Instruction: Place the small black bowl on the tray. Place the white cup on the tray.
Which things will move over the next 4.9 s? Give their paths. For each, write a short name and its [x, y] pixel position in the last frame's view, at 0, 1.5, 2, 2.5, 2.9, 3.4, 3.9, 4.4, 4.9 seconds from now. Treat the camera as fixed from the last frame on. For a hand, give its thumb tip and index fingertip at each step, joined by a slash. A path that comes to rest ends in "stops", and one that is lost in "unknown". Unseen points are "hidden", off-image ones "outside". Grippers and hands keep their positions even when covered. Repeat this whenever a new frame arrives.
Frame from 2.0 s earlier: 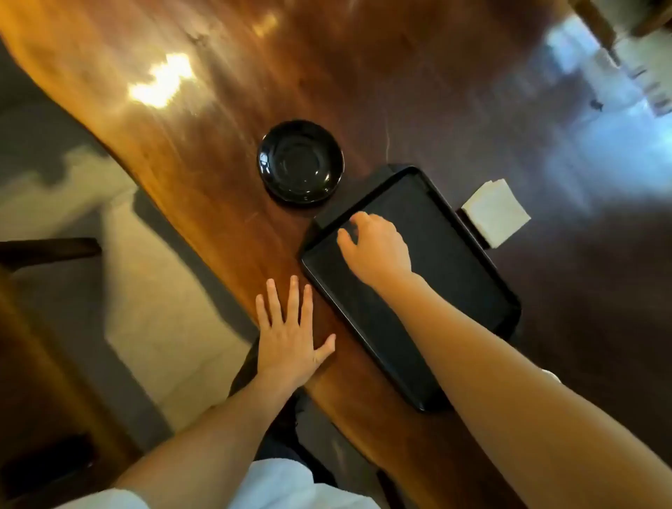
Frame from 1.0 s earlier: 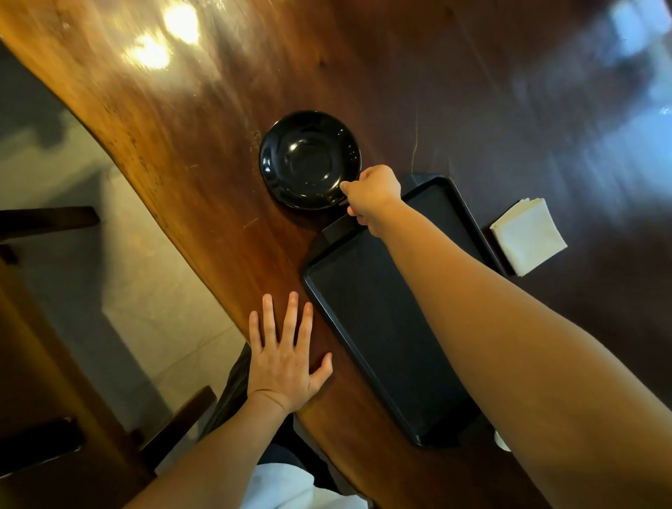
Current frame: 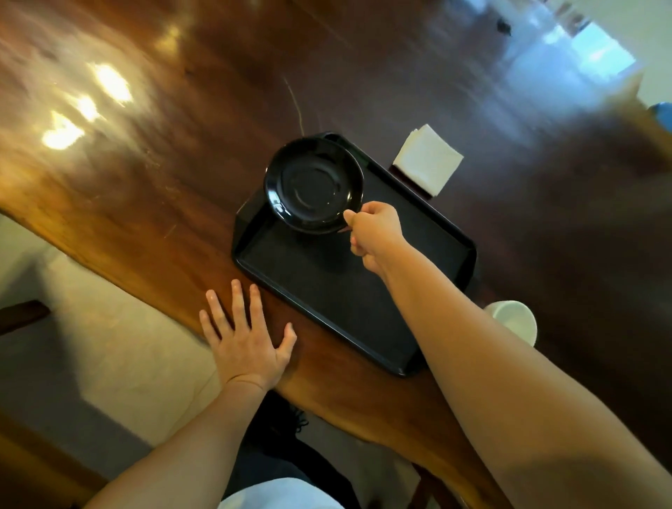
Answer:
small black bowl: [314, 185] [343, 188] stops
white cup: [512, 324] [512, 324] [512, 324] [512, 324] [512, 324] [512, 324] [507, 327] [515, 319] [479, 274]
right hand: [351, 218]/[358, 218] [358, 226]/[365, 234] [407, 229]/[399, 248] [457, 305]/[438, 316] [475, 336]/[455, 347] [499, 336]/[475, 343] [490, 343]/[471, 340] [499, 343]/[482, 338] [469, 302]/[454, 302]

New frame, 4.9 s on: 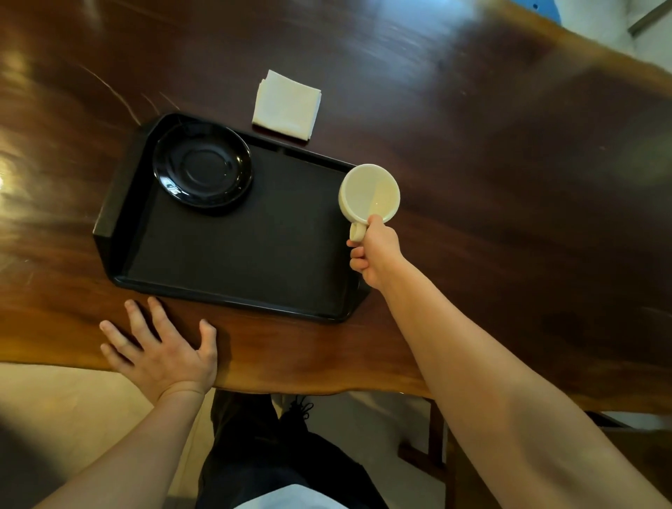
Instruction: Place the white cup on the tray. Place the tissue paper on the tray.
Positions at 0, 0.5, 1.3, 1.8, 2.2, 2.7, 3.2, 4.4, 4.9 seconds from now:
white cup: [370, 195] [338, 187] [331, 190] stops
folded white tissue paper: [287, 106] [287, 106] [287, 106] [287, 106] [287, 106] [285, 101] [283, 89] [263, 255] [261, 261]
right hand: [371, 225]/[361, 232] [342, 215]/[333, 225] [338, 207]/[326, 228] [314, 145]/[321, 155] [287, 108]/[307, 121] [274, 119]/[301, 127] [284, 112]/[298, 102] [266, 281]/[279, 264] [278, 282]/[283, 283]

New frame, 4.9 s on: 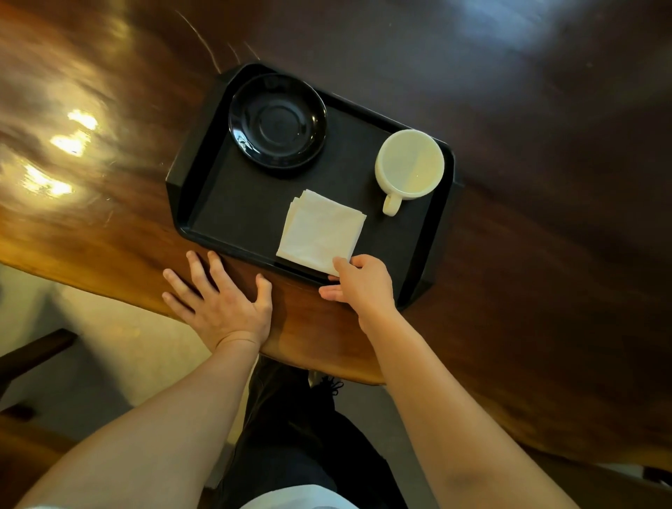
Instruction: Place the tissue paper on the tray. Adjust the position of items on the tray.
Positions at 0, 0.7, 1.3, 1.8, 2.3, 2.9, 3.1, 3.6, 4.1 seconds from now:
white cup: [410, 165] [410, 165] [411, 162] [428, 153] [419, 155] [421, 145] stops
right hand: [335, 258]/[340, 259] [389, 209]/[401, 214] [383, 194]/[374, 201] [414, 190]/[406, 196] [426, 191]/[419, 200] [437, 179]/[440, 180] [448, 168]/[448, 163] [490, 164]/[484, 167] [302, 149]/[302, 163]

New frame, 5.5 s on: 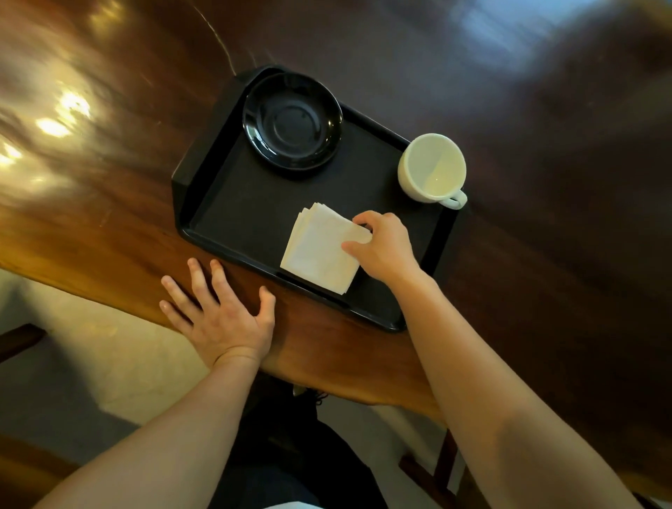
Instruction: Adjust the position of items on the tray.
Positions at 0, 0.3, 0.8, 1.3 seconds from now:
folded white tissue paper: [324, 248] [317, 232] [337, 222] [344, 238]
left hand: [262, 289]/[210, 266] [261, 288]/[209, 266] [261, 289]/[210, 267] [269, 316]/[237, 287]
right hand: [346, 242]/[355, 218] [351, 234]/[352, 226] [377, 237]/[390, 228] [391, 282]/[393, 280]

